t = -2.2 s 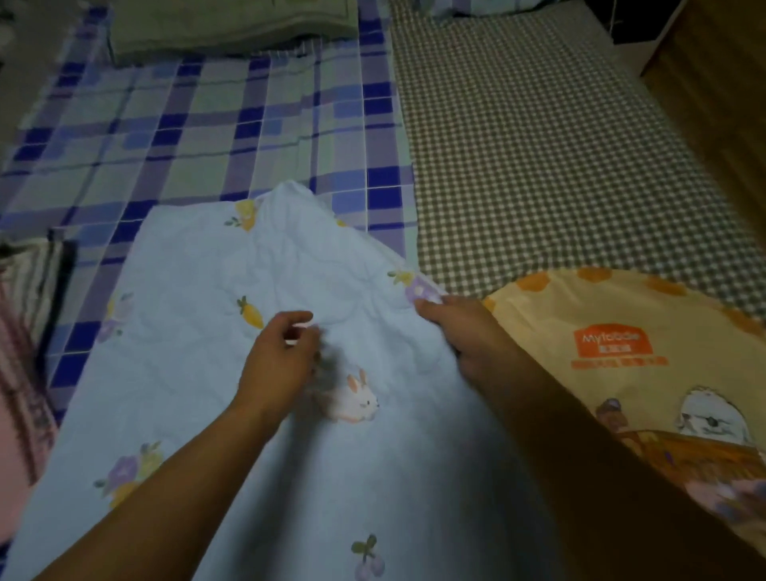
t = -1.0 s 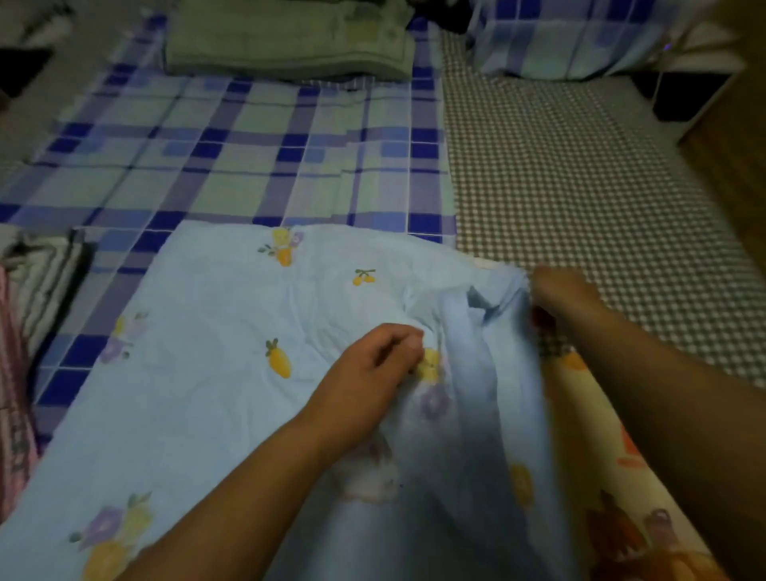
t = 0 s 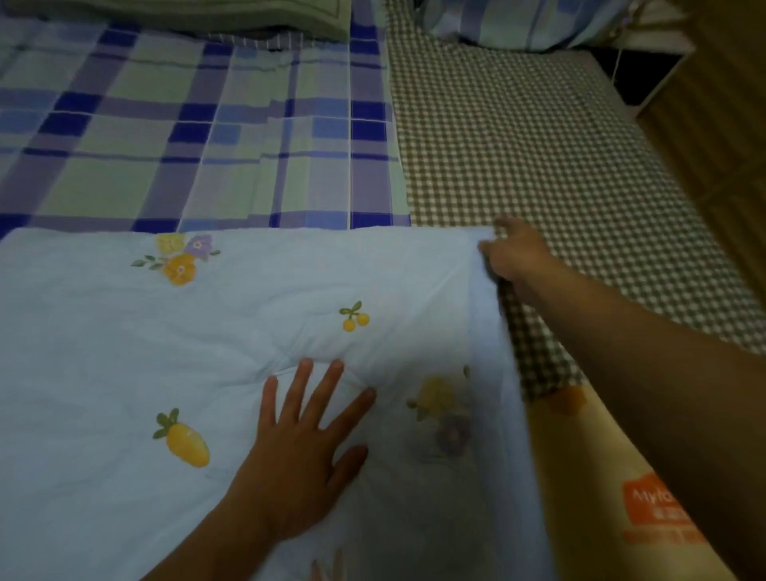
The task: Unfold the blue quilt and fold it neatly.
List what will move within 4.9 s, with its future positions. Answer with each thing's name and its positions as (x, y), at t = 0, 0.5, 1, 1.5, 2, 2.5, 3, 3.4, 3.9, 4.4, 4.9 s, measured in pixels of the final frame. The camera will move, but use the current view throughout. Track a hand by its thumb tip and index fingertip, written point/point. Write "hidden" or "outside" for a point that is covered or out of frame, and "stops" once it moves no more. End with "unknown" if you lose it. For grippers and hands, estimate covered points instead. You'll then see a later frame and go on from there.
light blue patterned quilt: (221, 479) (257, 470) outside outside (343, 540) outside outside outside outside hidden outside
left hand: (361, 445)/(365, 390) (368, 441)/(367, 389) (506, 411)/(476, 337) (508, 412)/(487, 382) (515, 495)/(486, 420) outside unknown
right hand: (485, 239)/(490, 227) (486, 349)/(482, 378) (485, 577)/(504, 481) outside outside outside outside outside outside unknown

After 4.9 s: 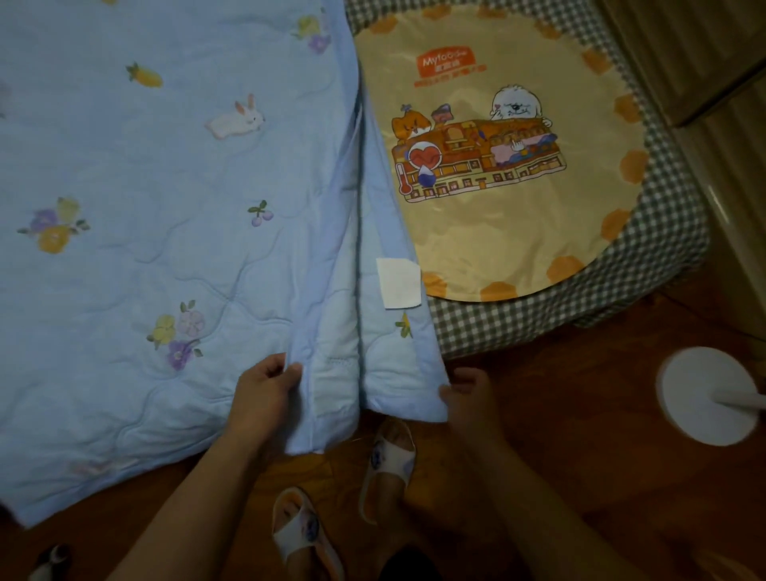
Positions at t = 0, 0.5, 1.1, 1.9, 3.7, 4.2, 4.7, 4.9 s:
light blue patterned quilt: (174, 210) (169, 213) (159, 209) (182, 215) (151, 244) (85, 270) outside outside
left hand: (301, 364)/(313, 364) (288, 363)/(297, 365) (220, 358)/(229, 351) (387, 320)/(390, 297) outside unknown
right hand: (442, 392)/(454, 375) (401, 258)/(391, 242) (404, 272)/(418, 249) (425, 316)/(402, 292) unknown

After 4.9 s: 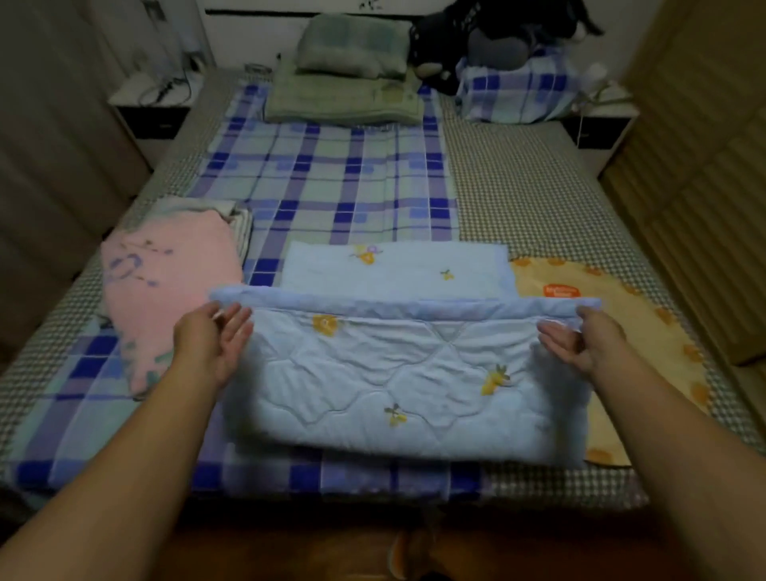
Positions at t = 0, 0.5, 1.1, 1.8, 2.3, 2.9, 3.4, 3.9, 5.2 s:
light blue patterned quilt: (401, 359) (397, 341) (392, 365) (351, 383) (378, 368) (403, 357) (402, 341) (395, 331) (400, 330)
left hand: (220, 309)/(236, 306) (274, 399)/(284, 405) (273, 466)/(254, 481) (263, 477)/(261, 475) (259, 460)/(262, 463) (348, 348)/(328, 343) (330, 296)/(321, 301) (331, 270)/(323, 270) (371, 388)/(358, 369)
right hand: (571, 312)/(554, 315) (503, 406)/(492, 407) (417, 380)/(433, 365) (319, 359)/(333, 348) (341, 344)/(351, 335) (473, 333)/(496, 340) (455, 283)/(468, 291) (456, 263)/(470, 270) (456, 373)/(465, 352)

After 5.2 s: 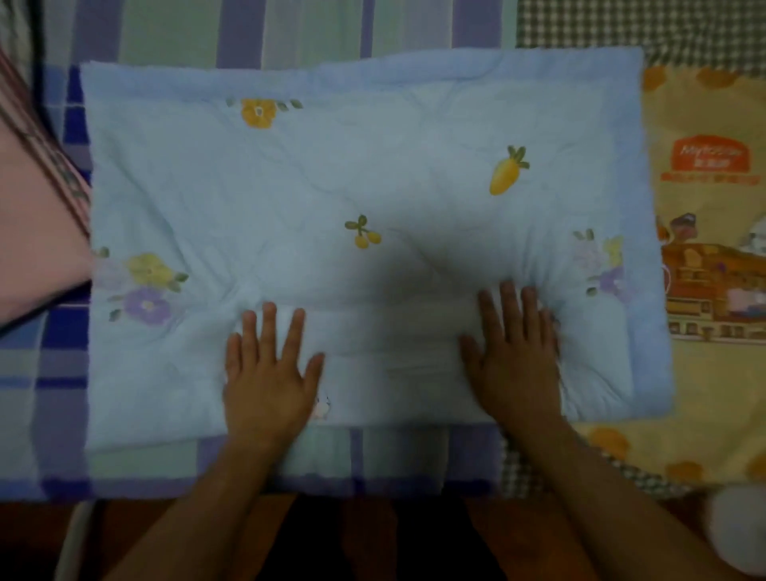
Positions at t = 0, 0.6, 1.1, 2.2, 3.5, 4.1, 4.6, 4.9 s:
light blue patterned quilt: (371, 246) (355, 249) (352, 253) (347, 261) (576, 225) (550, 251) (520, 244) (388, 245)
left hand: (317, 358)/(295, 318) (182, 381)/(161, 341) (226, 303)/(204, 261) (103, 335)/(131, 323) (583, 253)/(540, 193) (543, 293)/(525, 240) (431, 286)/(386, 275) (140, 264)/(129, 300)
right hand: (471, 333)/(493, 291) (531, 308)/(569, 278) (394, 172)/(417, 132) (345, 366)/(362, 330) (664, 69)/(671, 36) (578, 137)/(589, 96) (618, 177)/(586, 193) (463, 252)/(441, 251)

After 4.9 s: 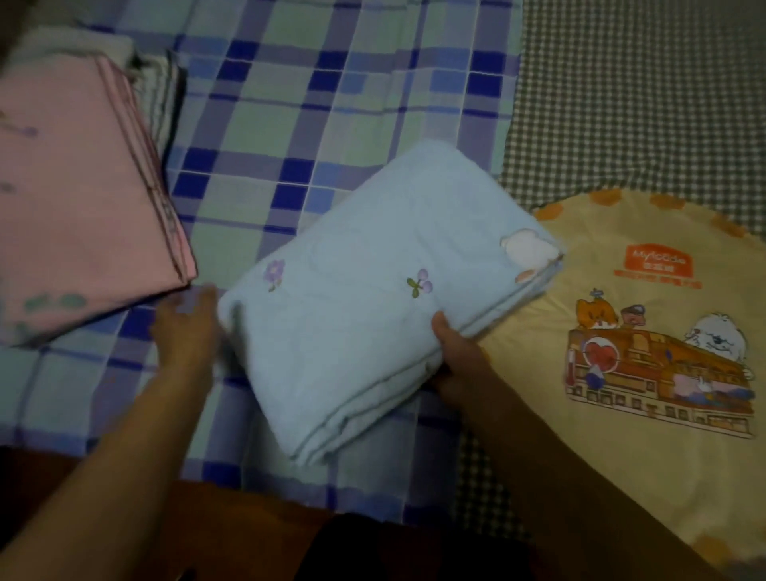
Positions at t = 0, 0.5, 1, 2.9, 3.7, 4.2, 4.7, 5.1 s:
light blue patterned quilt: (383, 294) (389, 276) (388, 288) (360, 289) (694, 259) (601, 334) (672, 349) (640, 347)
left hand: (214, 281)/(197, 305) (271, 344)/(287, 340) (345, 415)/(329, 417) (201, 416)/(240, 394) (584, 375)/(604, 355) (550, 421)/(528, 405) (606, 429)/(574, 415) (719, 382)/(702, 324)
right hand: (434, 306)/(424, 305) (487, 267)/(442, 311) (483, 277)/(502, 293) (496, 284)/(463, 279) unknown

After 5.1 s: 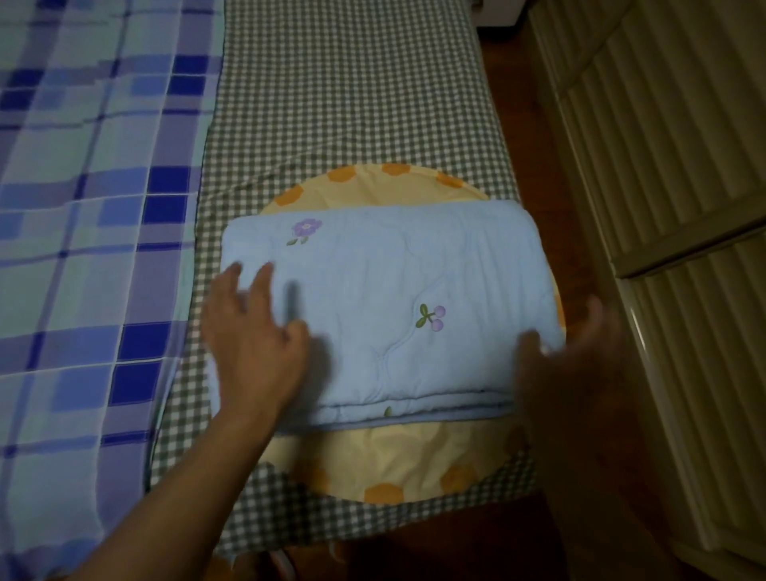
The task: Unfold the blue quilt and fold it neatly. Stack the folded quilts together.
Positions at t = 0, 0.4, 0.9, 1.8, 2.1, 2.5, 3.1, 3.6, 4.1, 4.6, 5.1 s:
left hand: (295, 313)/(263, 260) (357, 264)/(339, 230) (381, 324)/(356, 282) (181, 445)/(166, 401) outside outside outside outside outside outside outside
right hand: (518, 318)/(578, 298) (444, 238)/(460, 218) (404, 289)/(419, 248) (407, 359)/(421, 309) outside outside outside outside outside outside outside/(10, 372)

